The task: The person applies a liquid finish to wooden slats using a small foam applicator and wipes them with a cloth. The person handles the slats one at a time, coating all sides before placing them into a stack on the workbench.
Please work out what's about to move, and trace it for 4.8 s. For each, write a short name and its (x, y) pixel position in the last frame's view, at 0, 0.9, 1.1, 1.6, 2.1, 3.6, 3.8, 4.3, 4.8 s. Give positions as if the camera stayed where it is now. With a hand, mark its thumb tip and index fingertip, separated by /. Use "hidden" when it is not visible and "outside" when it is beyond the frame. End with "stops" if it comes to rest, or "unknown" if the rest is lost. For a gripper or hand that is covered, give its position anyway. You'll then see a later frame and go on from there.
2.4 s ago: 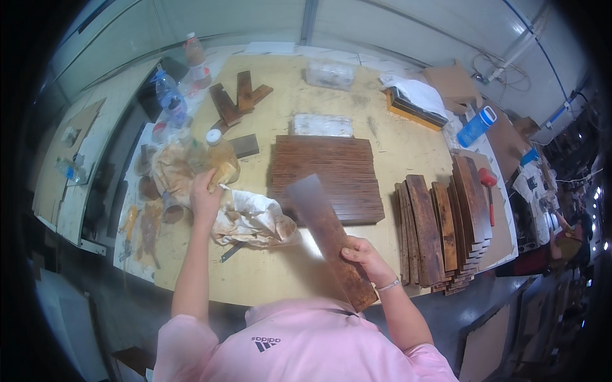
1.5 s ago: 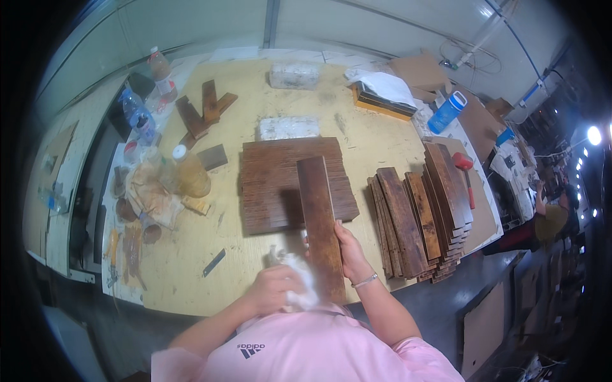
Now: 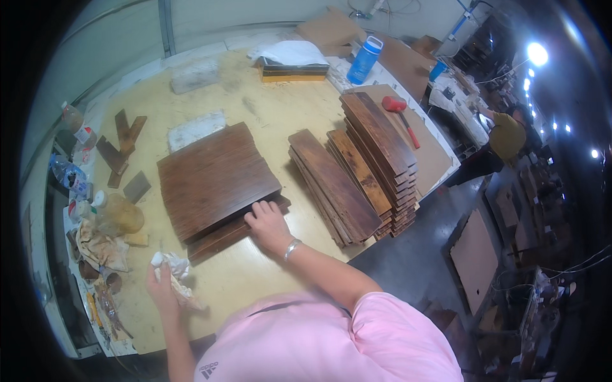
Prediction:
stained white cloth: (174, 275) (251, 299) (186, 237) (246, 261) (214, 241) (235, 262) (176, 261) (157, 226) (187, 270)
dark wooden slat: (237, 232) (238, 178) (231, 189) (238, 177) (229, 186) (222, 222) (230, 226) (226, 241) (233, 245)
left hand: (165, 263)/(165, 256) (233, 290)/(237, 281) (195, 255)/(190, 239) (225, 272)/(234, 260) (219, 259)/(212, 239) (220, 277)/(227, 264) (173, 264)/(171, 251) (160, 228)/(154, 213) (179, 243)/(174, 231)
right hand: (252, 229)/(252, 220) (249, 189)/(247, 188) (241, 202)/(239, 200) (249, 193)/(246, 194) (243, 204)/(239, 206) (240, 217)/(221, 230) (245, 214)/(221, 228) (240, 236)/(225, 251) (244, 232)/(232, 250)

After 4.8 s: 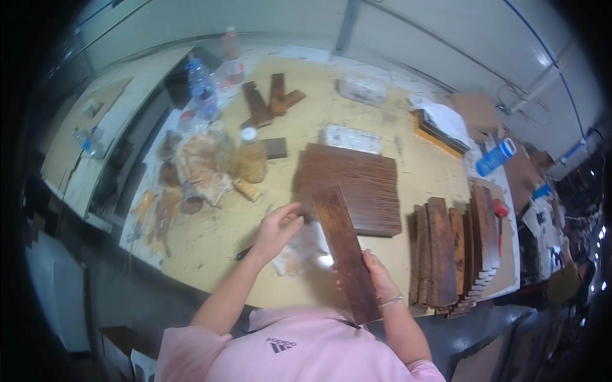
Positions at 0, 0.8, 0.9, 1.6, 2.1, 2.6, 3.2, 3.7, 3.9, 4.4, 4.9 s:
yellow foam applicator: (247, 189) (247, 189) (247, 189) (290, 208) (294, 181) (357, 234) (366, 285) (340, 196) (329, 188) (287, 204) (307, 220)
dark wooden slat: (346, 253) (328, 254) (332, 252) (340, 250) (331, 257) (349, 218) (360, 215) (357, 255) (360, 253) (436, 237) (446, 252)
left hand: (301, 222)/(299, 208) (242, 212)/(245, 208) (223, 208)/(225, 205) (288, 222)/(287, 206) (296, 197)/(295, 178) (349, 249)/(357, 234) (355, 288)/(366, 275) (333, 199)/(330, 184) (325, 199)/(322, 186) (282, 208)/(283, 200) (305, 228)/(308, 220)
right hand: (366, 249)/(340, 256) (350, 265)/(329, 248) (352, 263)/(333, 246) (359, 250)/(340, 247) (351, 258)/(331, 258) (367, 227)/(352, 221) (377, 222)/(353, 218) (375, 258)/(353, 252) (378, 261)/(356, 253) (425, 256)/(440, 244) (392, 251)/(398, 239)

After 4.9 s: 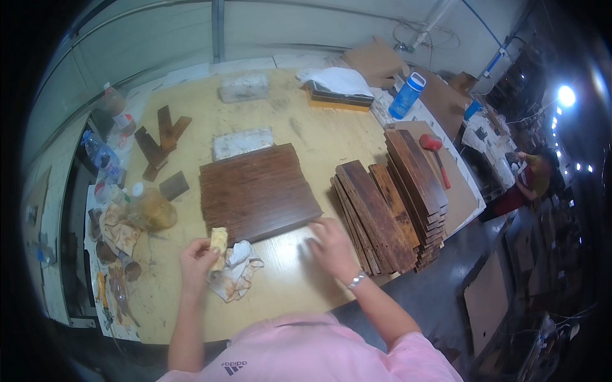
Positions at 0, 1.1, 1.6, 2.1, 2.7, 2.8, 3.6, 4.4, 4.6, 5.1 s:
stained white cloth: (236, 271) (170, 240) (137, 254) stops
yellow foam applicator: (218, 246) (183, 259) (209, 227) (282, 293) (265, 284) (262, 287) (173, 210) (196, 219) (206, 249) (202, 267)
dark wooden slat: (275, 230) (261, 240) (253, 240) (264, 203) (271, 207) (273, 207) (263, 252) (268, 267) (271, 274) (285, 262)
left hand: (220, 254)/(221, 245) (182, 259)/(183, 247) (215, 240)/(205, 223) (277, 301)/(276, 285) (258, 291)/(261, 276) (255, 292)/(258, 276) (183, 219)/(173, 208) (198, 232)/(191, 217) (196, 253)/(199, 236) (195, 264)/(200, 253)
right hand: (317, 237)/(317, 224) (286, 236)/(286, 231) (273, 247)/(271, 250) (277, 211)/(274, 215) (283, 214)/(279, 217) (285, 214)/(280, 216) (288, 263)/(285, 265) (297, 277)/(297, 273) (303, 280)/(301, 277) (314, 275)/(311, 272)

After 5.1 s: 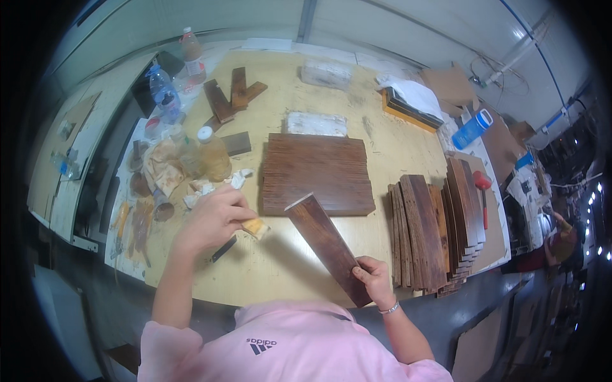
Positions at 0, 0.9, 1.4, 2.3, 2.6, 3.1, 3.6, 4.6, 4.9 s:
yellow foam applicator: (253, 227) (276, 191) (287, 200) (271, 232) (253, 238) (278, 228) (300, 214) (298, 233) (288, 251)
dark wooden slat: (330, 248) (358, 247) (355, 250) (427, 231) stops
brown grained wooden slat: hidden hidden hidden (323, 214) (323, 214) (332, 212) (309, 226) (298, 200) (281, 201)
left hand: (248, 222)/(258, 213) (268, 207)/(268, 184) (285, 208)/(283, 195) (268, 235)/(269, 225) (251, 239)/(252, 232) (276, 229)/(277, 222) (301, 219)/(299, 208) (292, 245)/(292, 227) (285, 255)/(285, 239)
right hand: (352, 269)/(350, 266) (359, 256)/(348, 274) (363, 268)/(347, 269) (342, 222)/(346, 210) (335, 217)/(337, 208) (335, 218)/(338, 211) (308, 228)/(308, 228) (315, 217)/(306, 221) (302, 221)/(297, 226)

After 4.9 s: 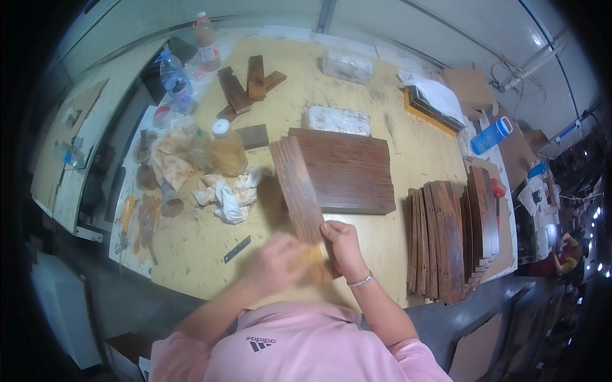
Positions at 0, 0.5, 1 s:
yellow foam applicator: (308, 258) (269, 166) (306, 205)
brown grained wooden slat: (302, 205) (308, 219) (351, 211)
left hand: (303, 262)/(305, 245) (269, 174)/(263, 160) (302, 219)/(301, 201)
right hand: (322, 225)/(316, 230) (340, 248)/(337, 248) (347, 231)/(329, 229)

